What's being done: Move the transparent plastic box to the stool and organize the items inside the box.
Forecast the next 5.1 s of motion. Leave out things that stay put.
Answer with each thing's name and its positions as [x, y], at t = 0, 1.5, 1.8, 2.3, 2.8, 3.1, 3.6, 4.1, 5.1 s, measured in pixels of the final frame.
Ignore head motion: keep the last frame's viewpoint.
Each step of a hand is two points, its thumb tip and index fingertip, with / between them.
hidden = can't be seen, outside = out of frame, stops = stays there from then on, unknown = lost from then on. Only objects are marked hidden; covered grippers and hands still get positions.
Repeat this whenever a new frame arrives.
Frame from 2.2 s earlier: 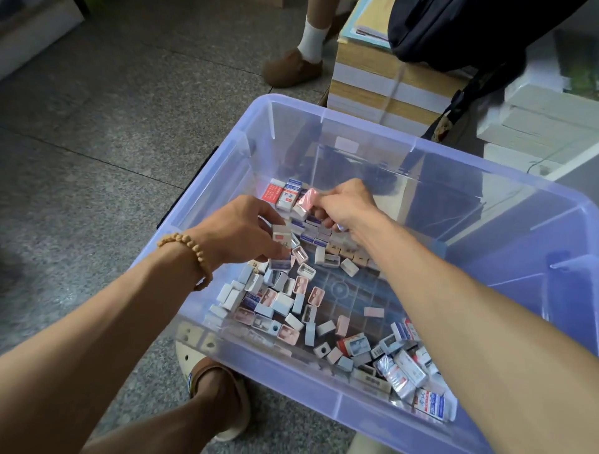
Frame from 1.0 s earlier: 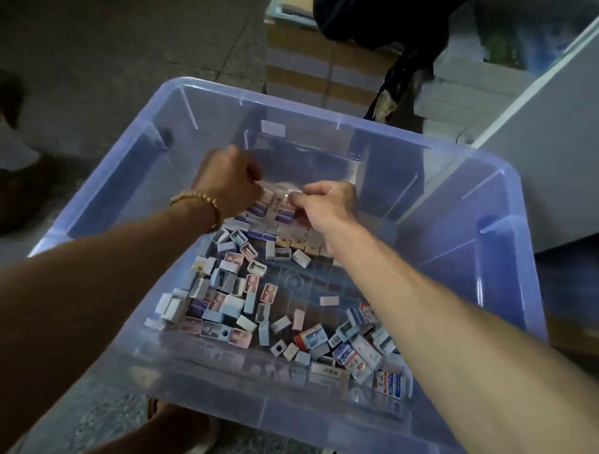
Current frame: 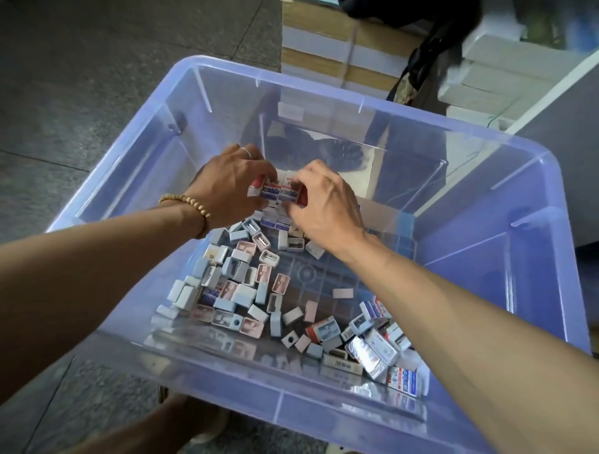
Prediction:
blue and white eraser: hidden hidden hidden hidden hidden hidden [282, 292] [273, 271] [295, 304]
tan eraser: hidden hidden hidden hidden hidden hidden hidden [317, 311] [311, 324]
white eraser: hidden hidden hidden hidden [254, 311] [243, 314] [229, 291] [228, 300] [265, 309]
tan eraser: hidden hidden hidden [238, 330] [238, 330] [238, 330] [238, 330] [238, 330] [248, 349]
blue and white eraser: hidden hidden hidden [193, 315] [193, 315] [193, 315] [193, 315] [193, 315] [228, 335]
left hand: [266, 196]/[273, 172] [198, 260]/[198, 252] [202, 253]/[208, 245] [264, 296]/[281, 275] [220, 329]/[249, 305] [225, 328]/[250, 306] [219, 295]/[227, 284] [212, 304]/[219, 299] [254, 326]/[264, 319]
right hand: [284, 197]/[293, 186] [219, 325]/[202, 299] [251, 341]/[230, 305] [297, 333]/[287, 314] [303, 342]/[291, 325] [291, 357]/[294, 344] [283, 305]/[284, 302] [273, 282]/[275, 290] [296, 313]/[307, 315]

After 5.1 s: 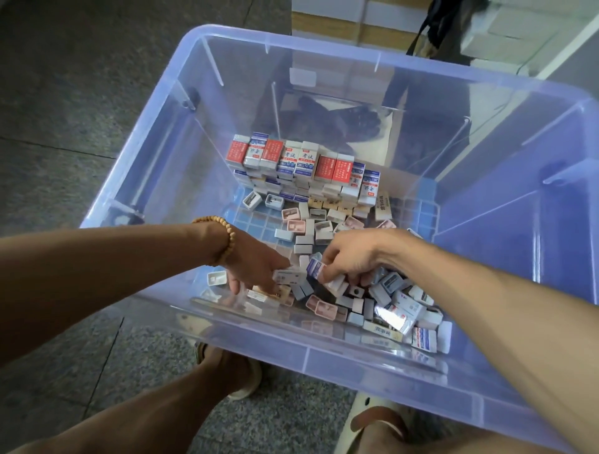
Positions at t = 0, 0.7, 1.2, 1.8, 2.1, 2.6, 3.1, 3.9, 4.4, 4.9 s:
blue and white eraser: [317, 270] [344, 225] [362, 212] [371, 156] [346, 150] [362, 172] [341, 169] stops
tan eraser: [335, 283] [350, 246] [363, 233] [355, 164] [332, 161] [325, 163] stops
white eraser: [289, 276] [320, 288] [328, 293] [280, 165] [273, 150] [280, 148] [294, 148] [379, 170] [360, 173] [360, 173]
tan eraser: [280, 295] hidden hidden [300, 170] [293, 147] [308, 145] [326, 148] [397, 188] [378, 183] [384, 172]
blue and white eraser: [257, 297] [291, 304] [294, 306] [271, 200] [271, 189] [279, 188] [291, 190] [314, 167] [302, 159] [312, 167]
left hand: [279, 290]/[289, 285] [307, 299]/[326, 303] [317, 300]/[319, 309] [278, 180]/[285, 190] [274, 167]/[281, 174] [283, 164]/[290, 172] [294, 167]/[301, 176] [308, 144]/[314, 159] [290, 136]/[309, 155] [305, 175]/[310, 167]
right hand: [319, 278]/[329, 279] [338, 232]/[345, 240] [355, 216]/[356, 220] [358, 167]/[361, 166] [333, 159]/[338, 163] [366, 166]/[371, 168] [349, 159]/[356, 170] [386, 173]/[387, 177] [366, 175]/[371, 175] [373, 181]/[379, 178]

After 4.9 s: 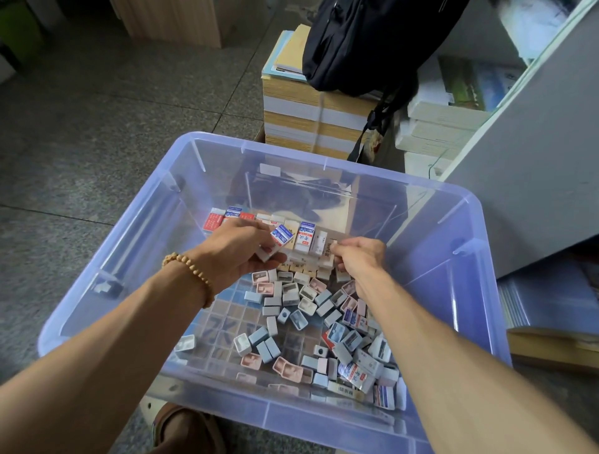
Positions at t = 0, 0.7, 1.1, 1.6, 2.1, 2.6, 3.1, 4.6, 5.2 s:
blue and white eraser: [275, 241] [322, 226] [335, 247] stops
white eraser with red end: hidden hidden hidden hidden hidden hidden hidden [282, 330] [267, 288]
blue and white eraser: hidden hidden hidden hidden hidden hidden [329, 333] [322, 335] [308, 283]
left hand: [271, 246]/[275, 240] [319, 237]/[314, 227] [308, 249]/[316, 226] [301, 246]/[308, 226] [313, 264]/[318, 244] [286, 337]/[305, 303] [301, 336]/[320, 301] [288, 334]/[287, 313] [272, 281]/[267, 273]
right hand: [332, 248]/[337, 245] [319, 231]/[320, 235] [334, 249]/[337, 258] [326, 240]/[332, 243] [362, 275]/[349, 270] [367, 297]/[343, 300] [335, 344]/[342, 324] [326, 359]/[326, 337] [294, 306]/[312, 306]

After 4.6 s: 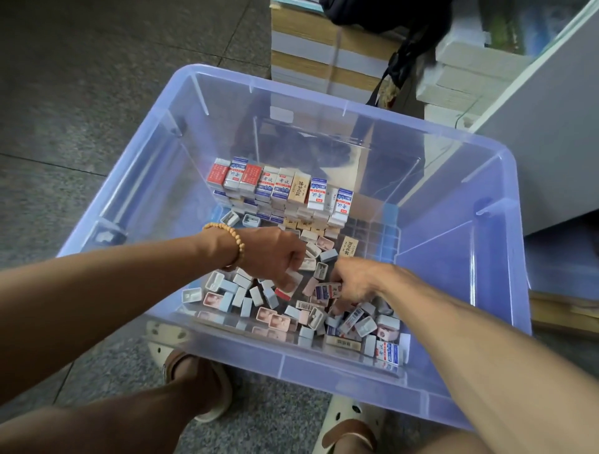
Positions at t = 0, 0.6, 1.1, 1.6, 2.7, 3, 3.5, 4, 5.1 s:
white eraser with red end: [288, 286] [273, 244] [219, 233] [216, 228] hidden hidden [235, 170] stops
white eraser: hidden [319, 270] [258, 181] [216, 169] hidden hidden hidden [215, 170] [215, 170]
blue and white eraser: [328, 291] [319, 239] [276, 158] [238, 145] [288, 175] [281, 174] [261, 177] [251, 174] [249, 172]
left hand: [296, 288]/[295, 268] [283, 234]/[278, 226] [223, 225]/[213, 218] [217, 222]/[212, 211] [234, 179]/[240, 152] [238, 168]/[240, 162] [250, 192]/[245, 173] [229, 202]/[227, 197] [305, 267]/[314, 255]
right hand: [331, 314]/[331, 294] [303, 261]/[321, 262] [268, 173]/[265, 176] [229, 156]/[233, 157] [292, 180]/[285, 188] [282, 179]/[279, 187] [269, 172]/[274, 168] [243, 183]/[251, 168] [358, 244]/[360, 240]

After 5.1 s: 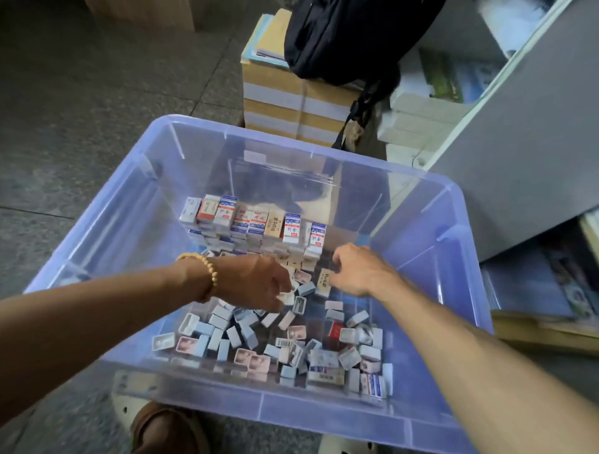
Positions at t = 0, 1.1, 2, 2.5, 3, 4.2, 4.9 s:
tan eraser: [325, 282] [319, 324] [315, 322] [309, 305] [297, 305] [275, 322] [285, 302]
red and white eraser: [343, 333] hidden [342, 376] [323, 302] [314, 300] [286, 318] [281, 296]
red-sleeved eraser: hidden hidden hidden hidden hidden [249, 297] [247, 271]
left hand: [282, 305]/[291, 291] [269, 359]/[291, 336] [286, 356]/[304, 337] [287, 321]/[281, 317] [289, 300]/[291, 303] [252, 299]/[246, 305] [245, 276]/[249, 283]
right hand: [334, 278]/[336, 273] [330, 337]/[339, 333] [339, 368]/[337, 345] [323, 323]/[324, 300] [305, 322]/[302, 278] [279, 331]/[264, 299] [254, 292]/[260, 284]

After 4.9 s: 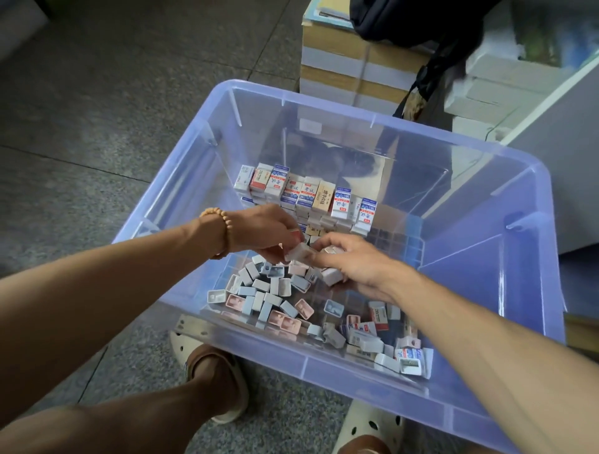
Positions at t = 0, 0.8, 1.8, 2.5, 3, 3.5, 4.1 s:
tan eraser: [329, 272] [326, 239] [331, 275] stops
red and white eraser: [327, 265] [326, 226] [308, 225] [291, 178] [293, 178] [293, 178] hidden
red-sleeved eraser: [296, 238] hidden hidden [240, 192] [256, 190] [289, 185] [334, 185]
tan eraser: [301, 253] [280, 217] [276, 207] [264, 206] [273, 208] [301, 205] [361, 198]
left hand: [293, 243]/[297, 250] [281, 208]/[282, 206] [275, 196]/[272, 192] [269, 196]/[258, 200] [281, 201]/[269, 205] [309, 188]/[301, 195] [339, 177]/[334, 179]
right hand: [302, 258]/[307, 252] [318, 230]/[313, 197] [307, 224]/[316, 204] [301, 171]/[301, 173] [317, 174]/[319, 177] [302, 198]/[299, 198] [365, 201]/[365, 195]

